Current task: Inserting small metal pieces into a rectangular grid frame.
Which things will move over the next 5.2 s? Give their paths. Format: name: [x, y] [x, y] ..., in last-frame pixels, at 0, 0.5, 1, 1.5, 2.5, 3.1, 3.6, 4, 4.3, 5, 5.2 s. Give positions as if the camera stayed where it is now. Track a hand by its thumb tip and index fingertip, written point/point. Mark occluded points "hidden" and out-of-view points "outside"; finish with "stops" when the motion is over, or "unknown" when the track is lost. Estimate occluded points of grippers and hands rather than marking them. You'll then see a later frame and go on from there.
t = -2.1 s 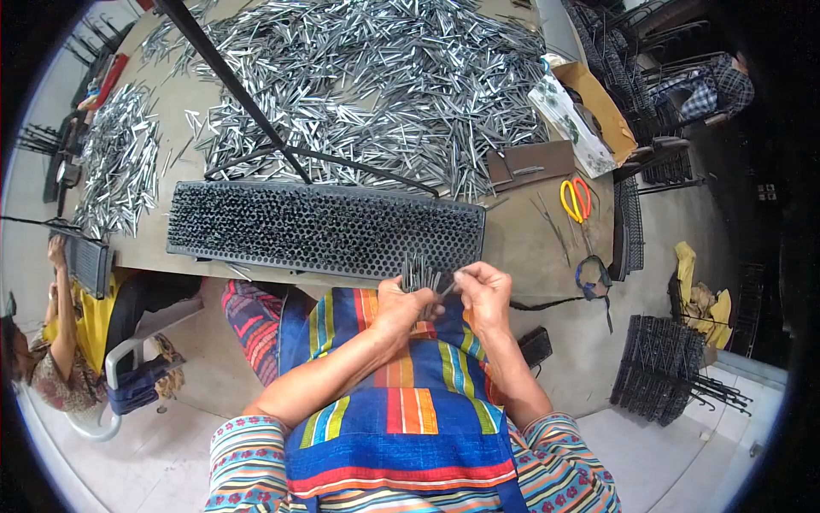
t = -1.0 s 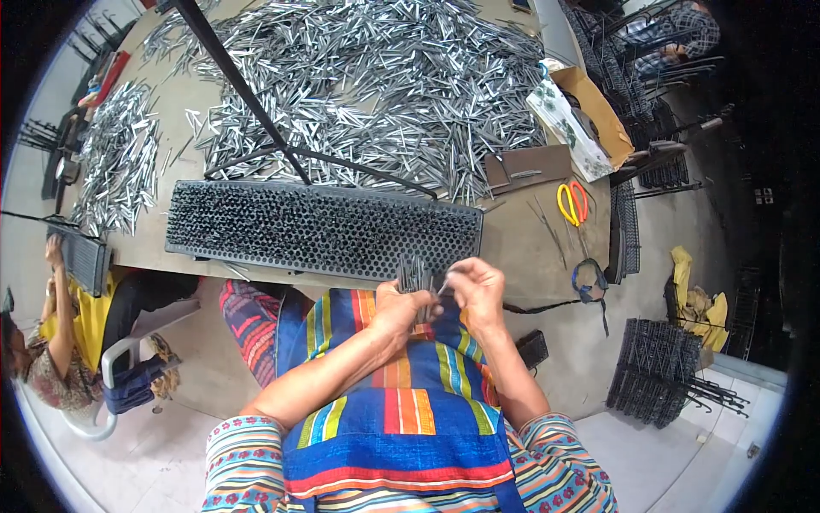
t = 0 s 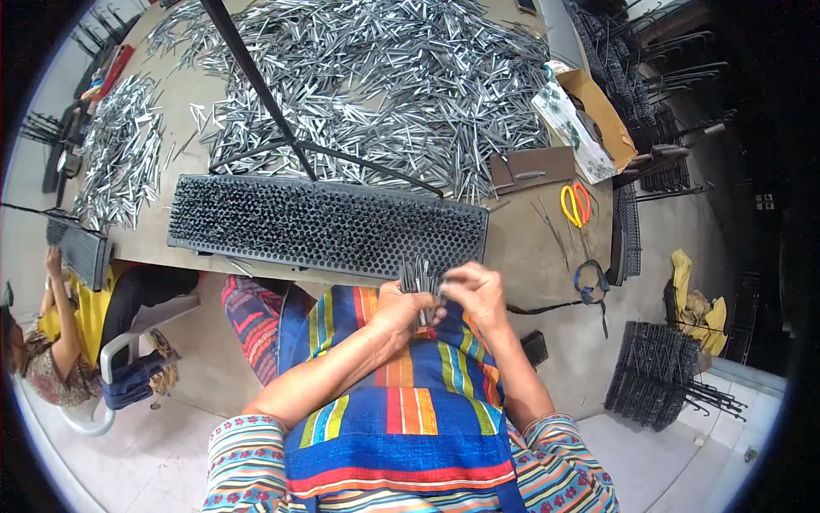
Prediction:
bundle of thin metal pieces: [418, 281] [397, 280] [397, 277] [397, 277] [399, 275] [401, 278] [403, 275] [401, 273] [402, 273] [407, 275] [407, 277]
left hand: [439, 301]/[437, 291] [416, 298]/[412, 288] [418, 293]/[415, 286] [420, 289]/[419, 282] [420, 290]/[419, 281] [421, 296]/[420, 287] [420, 294]/[420, 288] [420, 290]/[420, 284] [424, 290]/[424, 283] [422, 296]/[423, 287] [427, 296]/[427, 289]
right hand: [446, 286]/[449, 280] [442, 229]/[446, 229] [440, 228]/[442, 225] [426, 268]/[428, 260] [435, 240]/[437, 232] [460, 235]/[464, 233] [448, 233]/[452, 229] [450, 235]/[452, 230] [429, 277]/[430, 274] [455, 246]/[455, 239] [427, 285]/[426, 281]

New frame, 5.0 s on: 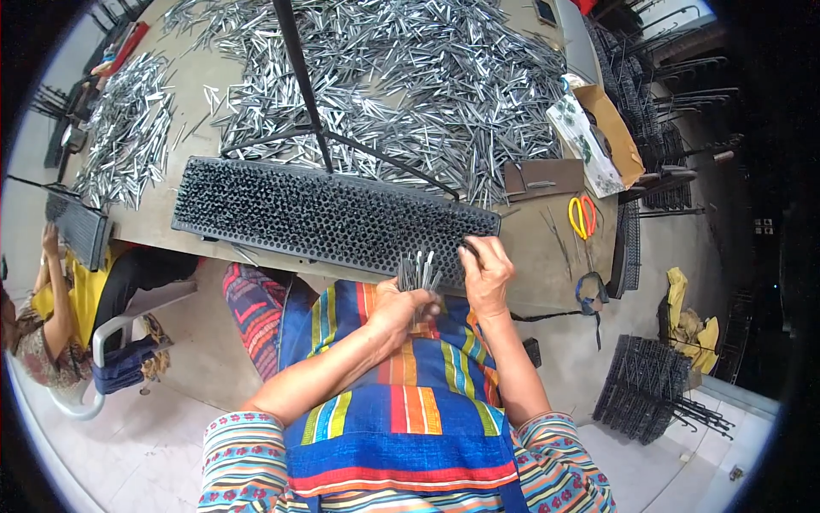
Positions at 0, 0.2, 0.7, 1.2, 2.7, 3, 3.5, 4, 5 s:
bundle of thin metal pieces: [418, 274] [418, 276] [415, 275] [415, 273] [418, 276] [418, 277] [416, 278] [423, 286] [413, 302]
left hand: [432, 296]/[432, 287] [437, 296]/[437, 290] [430, 295]/[432, 288] [430, 294]/[431, 286] [435, 296]/[435, 290] [437, 298]/[437, 291] [435, 298]/[436, 294] [442, 305]/[441, 306] [432, 322]/[433, 319]
right hand: [467, 249]/[468, 242] [437, 286]/[436, 281] [497, 243]/[497, 236] [496, 246]/[495, 239] [481, 241]/[482, 235] [456, 272]/[456, 264] [505, 253]/[507, 252] [493, 257]/[496, 254] [498, 246]/[500, 244]

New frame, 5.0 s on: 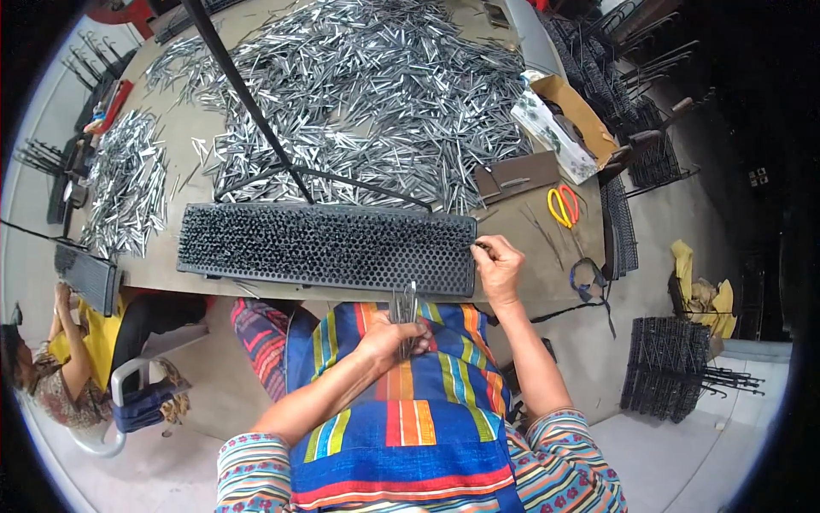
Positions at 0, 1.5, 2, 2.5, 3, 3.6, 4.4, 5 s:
bundle of thin metal pieces: [404, 312] [391, 296] [384, 296] [383, 298] [385, 299] [382, 299] [388, 293] [389, 295]
thin metal piece: hidden [414, 320] [421, 300] hidden hidden hidden hidden hidden
left hand: [425, 329]/[425, 326] [412, 306]/[412, 304] [403, 303]/[405, 300] [399, 309]/[399, 305] [400, 306]/[399, 303] [398, 309]/[398, 305] [407, 303]/[409, 298] [407, 302]/[409, 299]
right hand: [478, 247]/[480, 245] [420, 302]/[418, 302] [432, 286]/[431, 287] [407, 236]/[407, 235] [401, 250]/[400, 241] [398, 245]/[395, 238] [410, 292]/[408, 289] [410, 290]/[410, 289]

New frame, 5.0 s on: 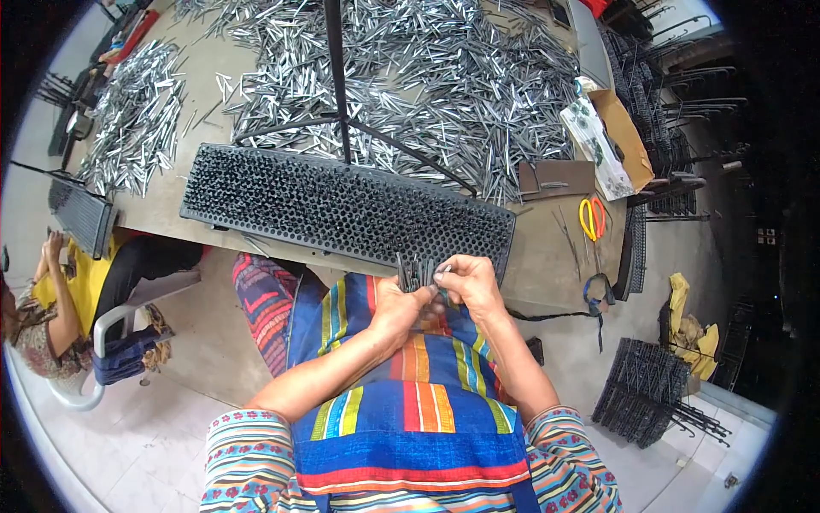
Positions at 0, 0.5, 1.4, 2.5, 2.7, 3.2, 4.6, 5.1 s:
right hand: [438, 276]/[437, 275] [460, 242]/[463, 239] [449, 232]/[452, 224] [438, 285]/[441, 284] [437, 284]/[438, 284] [448, 279]/[448, 278] [461, 237]/[463, 230] [451, 273]/[452, 274]

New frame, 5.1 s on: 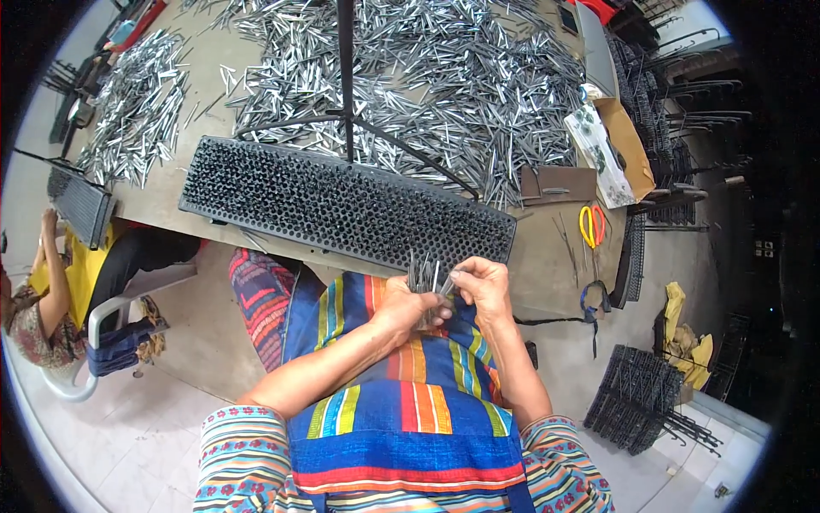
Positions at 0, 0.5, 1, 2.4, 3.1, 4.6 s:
right hand: [450, 275]/[451, 276] [449, 277]/[453, 279] [476, 243]/[479, 240] [486, 247]/[490, 238] [449, 277]/[450, 269] [486, 252]/[489, 246]

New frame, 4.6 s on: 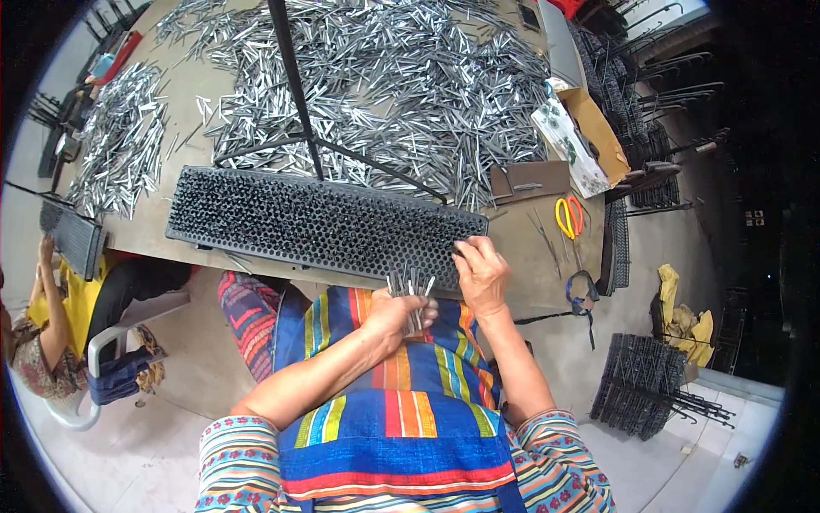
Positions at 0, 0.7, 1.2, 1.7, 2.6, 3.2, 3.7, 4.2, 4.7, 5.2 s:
bundle of thin metal pieces: [411, 290] [419, 306] [426, 329] [420, 324] [411, 315] [417, 306] [409, 322] [413, 324] [417, 302] [425, 302]
left hand: [425, 301]/[428, 294] [433, 322]/[436, 314] [442, 347]/[446, 329] [438, 337]/[441, 331] [429, 324]/[433, 322] [431, 311]/[432, 316] [421, 335]/[427, 324] [426, 341]/[430, 332] [432, 314]/[435, 311] [439, 311]/[443, 308]
right hand: [461, 254]/[463, 247] [433, 291]/[430, 279] [434, 328]/[419, 304] [431, 328]/[415, 300] [434, 318]/[433, 318] [433, 302]/[433, 304] [455, 300]/[453, 300] [464, 289]/[461, 290] [491, 273]/[486, 272] [486, 254]/[487, 250]

